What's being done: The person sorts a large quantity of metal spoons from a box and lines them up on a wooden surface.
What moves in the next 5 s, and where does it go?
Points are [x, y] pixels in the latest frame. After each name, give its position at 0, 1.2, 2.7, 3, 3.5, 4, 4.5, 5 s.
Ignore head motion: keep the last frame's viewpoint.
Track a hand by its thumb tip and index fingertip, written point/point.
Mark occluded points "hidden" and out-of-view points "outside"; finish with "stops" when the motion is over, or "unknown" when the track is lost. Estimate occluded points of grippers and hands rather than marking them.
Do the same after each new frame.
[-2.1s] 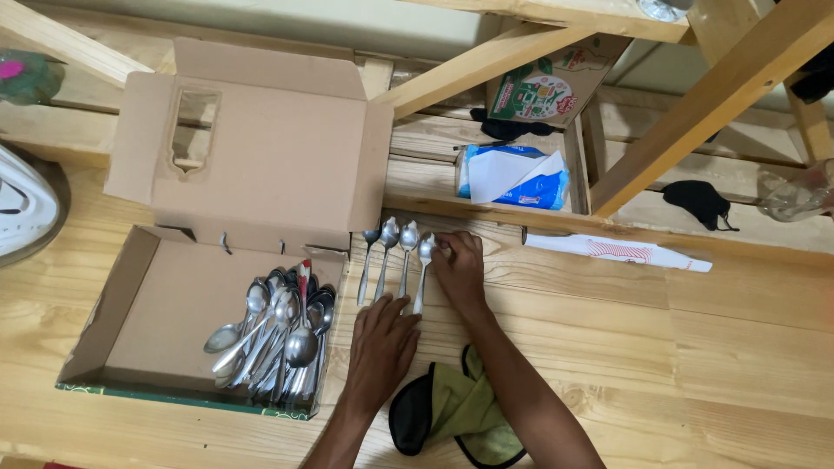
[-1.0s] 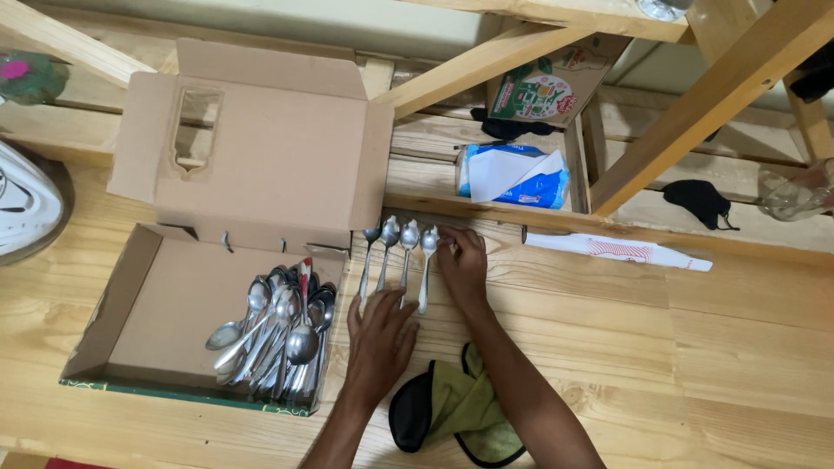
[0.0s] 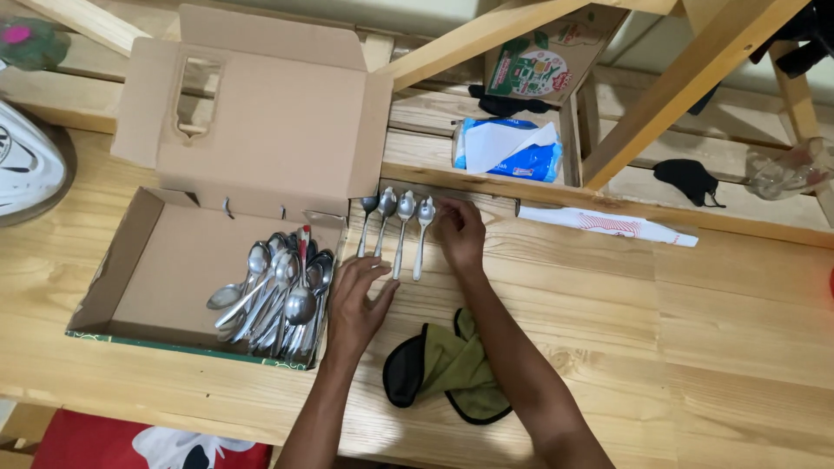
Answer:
metal spoon: hidden hidden [447, 252] [442, 267] [442, 277] [449, 222] stops
left hand: [394, 284]/[386, 269] [305, 302]/[285, 295] [417, 248]/[414, 228] [415, 254]/[410, 226] [417, 256]/[419, 236] [446, 288]/[446, 276] stops
right hand: [446, 216]/[443, 201] [441, 217]/[436, 207] [438, 217]/[427, 212] [420, 232]/[412, 227] [427, 247]/[423, 241] [453, 208]/[456, 194] stops

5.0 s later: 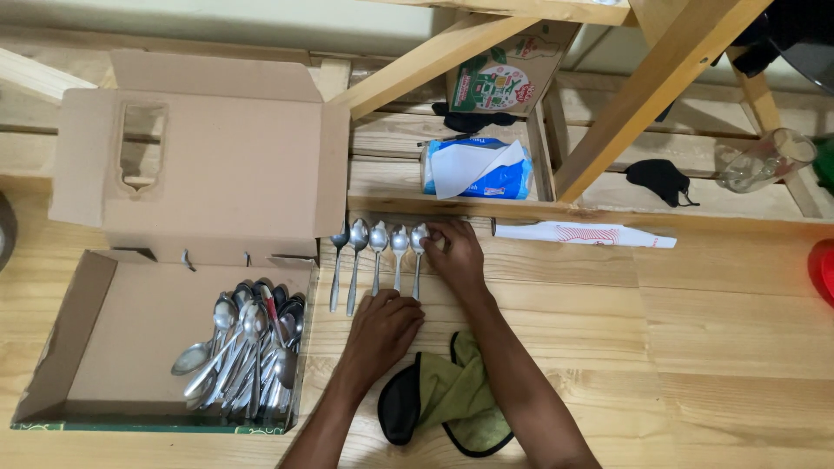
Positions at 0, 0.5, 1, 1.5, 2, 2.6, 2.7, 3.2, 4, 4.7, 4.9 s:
green cloth with black trim: [442, 395] [442, 395] [470, 386] [448, 318] [461, 249] [474, 171] [472, 172] [482, 176] stops
metal spoon: hidden hidden hidden hidden hidden hidden hidden hidden hidden [403, 336] [447, 335]
left hand: [420, 323]/[420, 315] [447, 367]/[440, 329] [458, 400]/[474, 365] [440, 317]/[434, 282] [460, 249]/[452, 213] [433, 236]/[428, 204] [425, 240]/[422, 209] [279, 314]/[282, 298] [273, 359]/[265, 359] [391, 332]/[386, 330] [435, 344]/[429, 336]
right hand: [424, 242]/[429, 227] [428, 238]/[431, 225] [440, 237]/[439, 227] [460, 327]/[447, 265] [465, 257]/[475, 216] [482, 184]/[473, 148] [478, 194]/[469, 156] [426, 243]/[426, 203] [375, 318]/[366, 295] [424, 281]/[408, 270] [435, 271]/[418, 264]

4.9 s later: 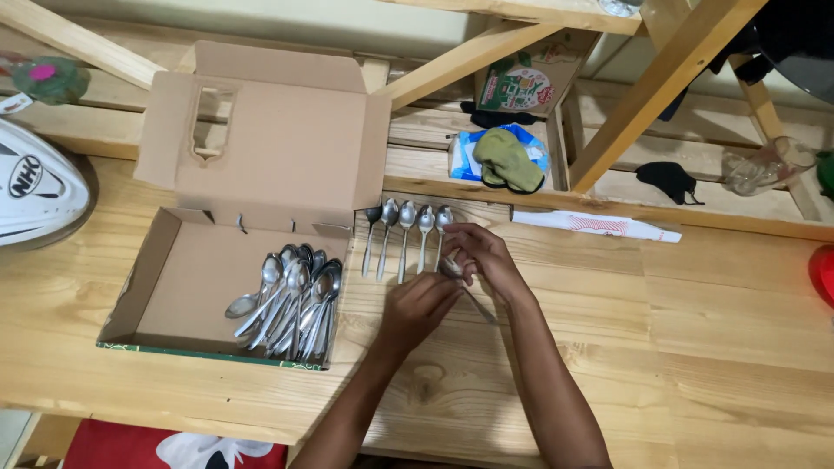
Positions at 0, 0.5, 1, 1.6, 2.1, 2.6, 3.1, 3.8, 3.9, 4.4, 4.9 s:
metal spoon: [469, 289] [487, 267] [469, 248] [462, 246] stops
left hand: [459, 294]/[455, 286] [468, 283]/[464, 274] [444, 275]/[441, 272] [435, 271]/[432, 267] [434, 270]/[431, 267] [429, 267]/[426, 263] [346, 257]/[345, 249] [314, 272]/[309, 261] [315, 270]/[310, 262] [326, 271]/[320, 258] [314, 274]/[316, 265]
right hand: [461, 235]/[446, 230] [483, 227]/[481, 214] [473, 211]/[471, 208] [463, 209]/[466, 202] [461, 210]/[464, 204] [467, 206]/[469, 202] stops

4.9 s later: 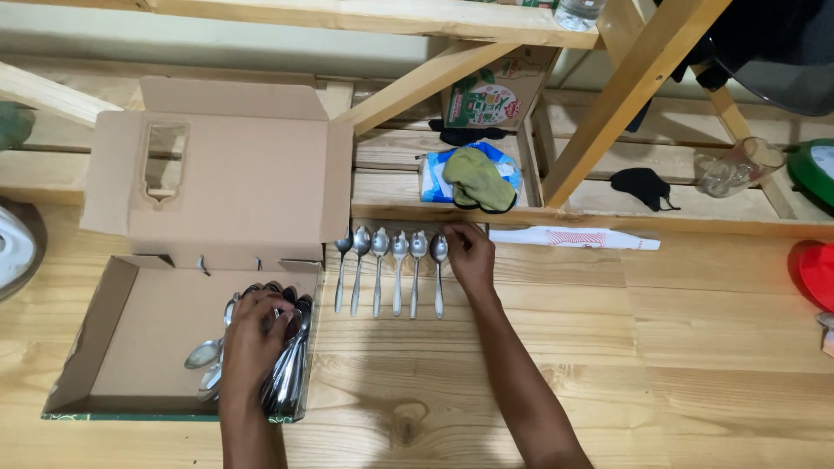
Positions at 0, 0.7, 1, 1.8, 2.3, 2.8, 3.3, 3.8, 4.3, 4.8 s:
metal spoon: [278, 317] [282, 300] [381, 287] [460, 275] [462, 272] [463, 272] [460, 272] stops
left hand: [286, 316]/[288, 306] [267, 278]/[264, 267] [367, 245]/[371, 233] [444, 238]/[444, 228] [453, 304]/[445, 281] [461, 304]/[459, 281] [457, 307]/[454, 281] [447, 291]/[439, 268] [450, 284]/[437, 266] [341, 305]/[329, 284]
right hand: [448, 230]/[448, 227] [451, 226]/[451, 223] [444, 235]/[440, 232] [467, 241]/[465, 241] [475, 246]/[475, 246] [472, 242]/[474, 242] [469, 243]/[472, 244] [474, 238]/[473, 237] [476, 232]/[473, 232] [409, 255]/[412, 260]

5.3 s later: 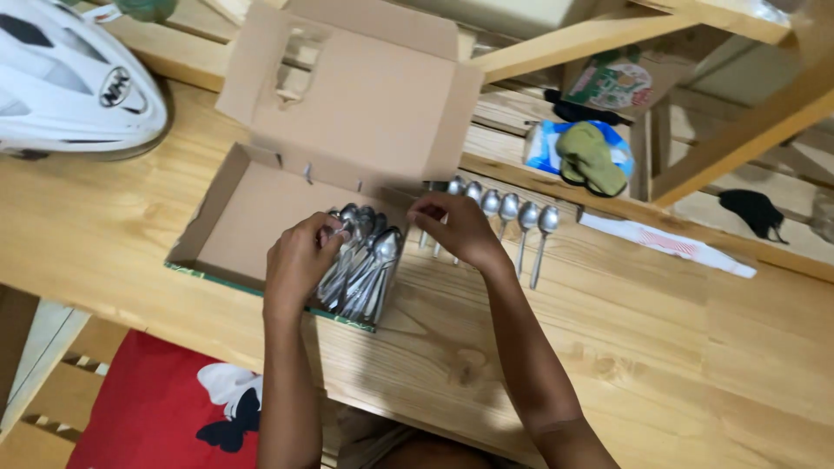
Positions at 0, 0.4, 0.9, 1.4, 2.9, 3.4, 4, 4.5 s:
metal spoon: hidden hidden hidden [373, 251] [571, 253] stops
left hand: [345, 237]/[335, 227] [325, 235]/[323, 231] [324, 237]/[320, 230] [328, 236]/[324, 232] [564, 299]/[579, 268] [561, 297]/[568, 271] stops
right hand: [412, 217]/[413, 217] [389, 240]/[390, 225] [392, 233]/[390, 223] [388, 215]/[386, 205] [593, 208]/[591, 201] stops

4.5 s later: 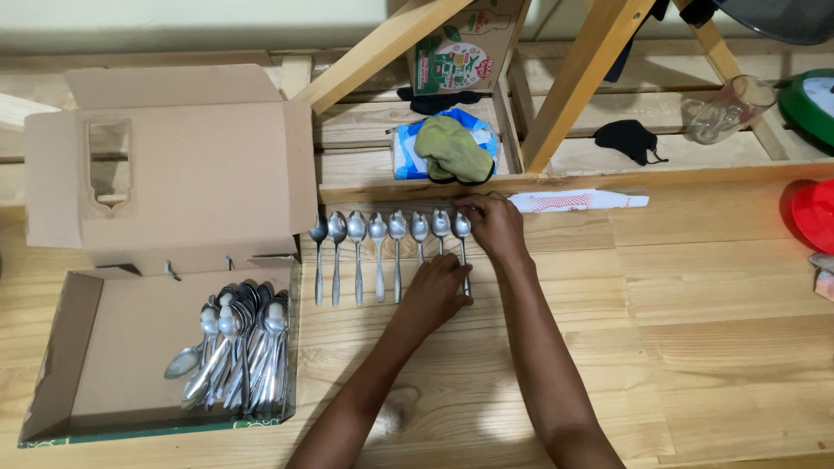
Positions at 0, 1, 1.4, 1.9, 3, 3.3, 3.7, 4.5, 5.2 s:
metal spoon: hidden hidden hidden [240, 339] [252, 326] [304, 300] [415, 272] [487, 253] [489, 251]
left hand: [469, 303]/[466, 273] [250, 277]/[236, 236] [166, 300]/[146, 268] [169, 297]/[151, 272] [205, 295]/[202, 272] [296, 294]/[294, 276] [413, 290]/[408, 282] [488, 310]/[487, 294] [488, 311]/[495, 287]
right hand: [468, 211]/[460, 201] [350, 256]/[345, 242] [266, 292]/[256, 278] [250, 314]/[248, 295] [263, 273]/[263, 265] [316, 238]/[311, 229] [415, 212]/[416, 208] [485, 204]/[484, 203] [486, 208]/[484, 204]

